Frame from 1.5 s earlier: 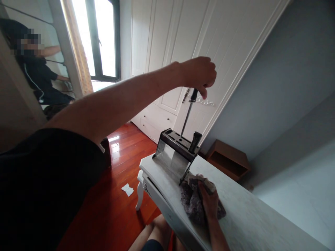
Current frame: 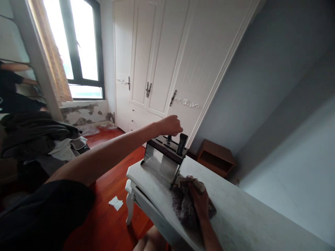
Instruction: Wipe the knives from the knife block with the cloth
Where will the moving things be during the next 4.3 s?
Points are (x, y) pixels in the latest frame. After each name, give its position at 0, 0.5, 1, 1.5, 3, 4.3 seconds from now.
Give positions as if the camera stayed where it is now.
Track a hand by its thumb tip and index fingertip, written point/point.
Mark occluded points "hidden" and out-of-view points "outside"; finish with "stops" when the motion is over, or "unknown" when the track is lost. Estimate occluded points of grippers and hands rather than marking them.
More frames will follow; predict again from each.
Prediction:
gray-brown patterned cloth: (189, 201) (190, 200) (192, 199) (200, 195) (273, 233) outside
left hand: (177, 132)/(174, 132) (177, 131)/(180, 130) (176, 156)/(179, 155) (193, 200)/(199, 202) (172, 190)/(175, 189) (203, 221)/(204, 218)
right hand: (190, 183)/(193, 181) (191, 183)/(193, 181) (191, 182)/(193, 181) (193, 179)/(196, 178) (288, 232)/(278, 230) outside

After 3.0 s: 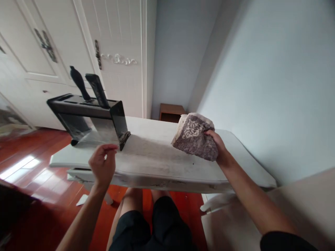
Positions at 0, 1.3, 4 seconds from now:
black-handled honing steel: (81, 84) (81, 84) (212, 97)
gray-brown patterned cloth: (195, 137) (246, 163) (243, 163)
black and steel knife block: (90, 123) (90, 123) (202, 122)
left hand: (112, 150)/(115, 147) (152, 158)/(154, 156) (191, 120)/(187, 116)
right hand: (204, 133)/(200, 136) (235, 161)/(236, 152) (212, 129)/(215, 127)

